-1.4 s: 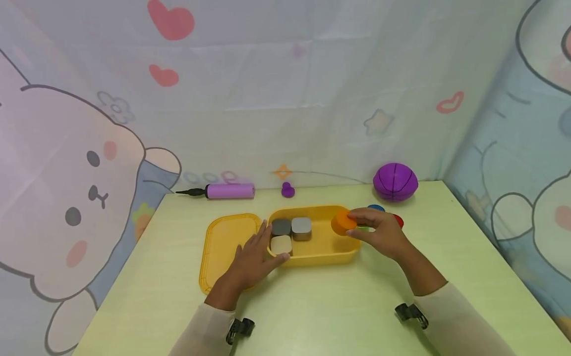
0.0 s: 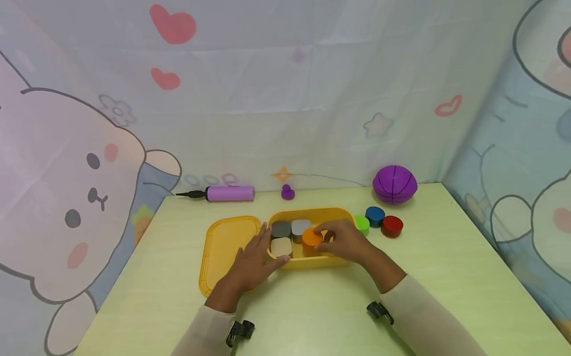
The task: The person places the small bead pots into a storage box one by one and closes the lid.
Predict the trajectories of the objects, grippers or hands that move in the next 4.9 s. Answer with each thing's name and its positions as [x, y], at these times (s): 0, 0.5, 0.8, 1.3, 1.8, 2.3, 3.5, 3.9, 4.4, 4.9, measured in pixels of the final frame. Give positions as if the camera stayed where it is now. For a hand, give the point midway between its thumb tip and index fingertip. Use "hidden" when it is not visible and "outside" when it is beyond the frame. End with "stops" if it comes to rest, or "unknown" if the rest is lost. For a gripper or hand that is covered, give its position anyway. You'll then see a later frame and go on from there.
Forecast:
orange bead pot: [312, 240] [308, 246] [307, 246] [302, 246] stops
right hand: [310, 238] [306, 243] [306, 245] [307, 243] [317, 229] [341, 218] [381, 216] [381, 219] stops

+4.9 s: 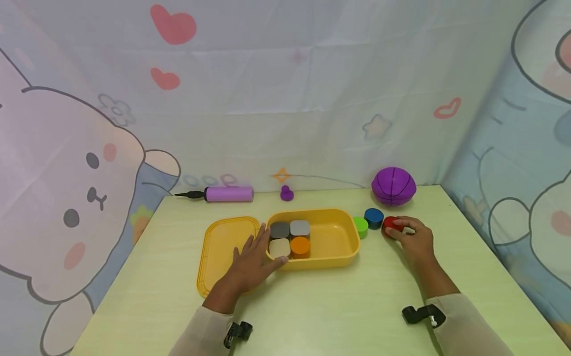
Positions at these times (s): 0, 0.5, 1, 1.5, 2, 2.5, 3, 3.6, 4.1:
red bead pot: [392, 226] [396, 220] [384, 215] [368, 212] [346, 216] [331, 220] [321, 224] [319, 229] [319, 232]
right hand: [382, 222] [386, 217] [375, 215] [359, 213] [339, 216] [324, 217] [316, 220] [315, 226] [314, 229]

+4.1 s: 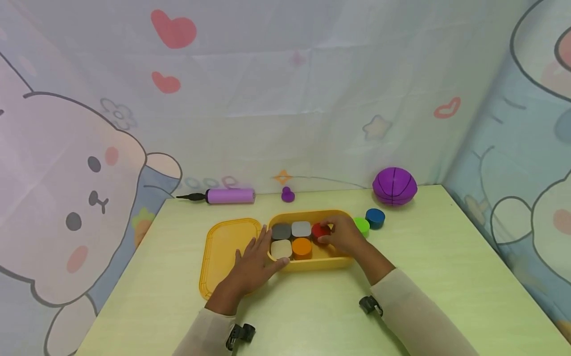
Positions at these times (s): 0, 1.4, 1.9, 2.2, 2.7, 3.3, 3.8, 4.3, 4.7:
right hand: [315, 230] [342, 210] [355, 212] [357, 217] [355, 221] [355, 224] [355, 225] [360, 219] [362, 216]

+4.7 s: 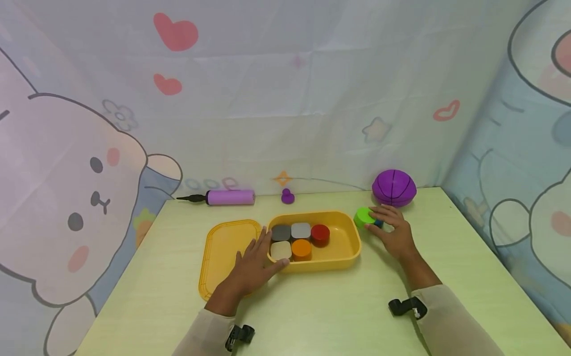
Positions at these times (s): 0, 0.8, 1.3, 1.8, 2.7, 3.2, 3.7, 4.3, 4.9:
green bead pot: [364, 218] [358, 212] [342, 223] [333, 234] [325, 245] [323, 248] stops
right hand: [361, 218] [355, 214] [340, 223] [330, 232] [324, 242] [324, 244] [324, 240] [337, 221] [359, 214]

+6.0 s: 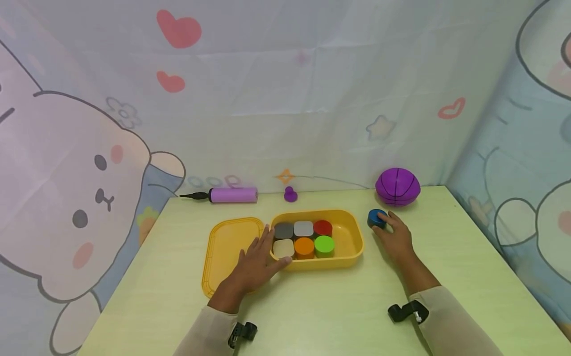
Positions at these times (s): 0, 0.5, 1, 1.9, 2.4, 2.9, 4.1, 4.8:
blue bead pot: [377, 219] [377, 219] [377, 219] [376, 219] [376, 218] [373, 212] [349, 220] [344, 232]
right hand: [369, 218] [370, 217] [371, 216] [371, 217] [371, 217] [369, 210] [348, 221] [343, 230]

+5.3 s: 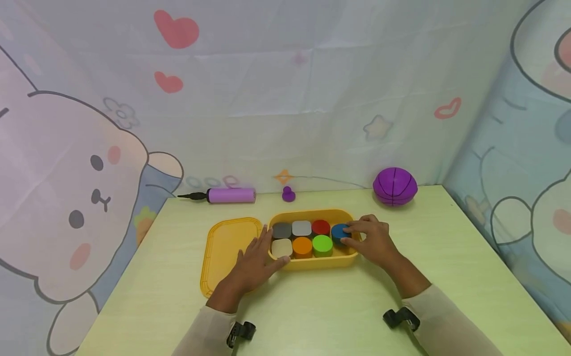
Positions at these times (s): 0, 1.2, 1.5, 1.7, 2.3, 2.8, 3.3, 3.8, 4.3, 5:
right hand: [338, 232] [334, 232] [335, 229] [333, 226] [311, 234] [287, 250] [270, 270] [264, 282] [260, 284] [257, 282]

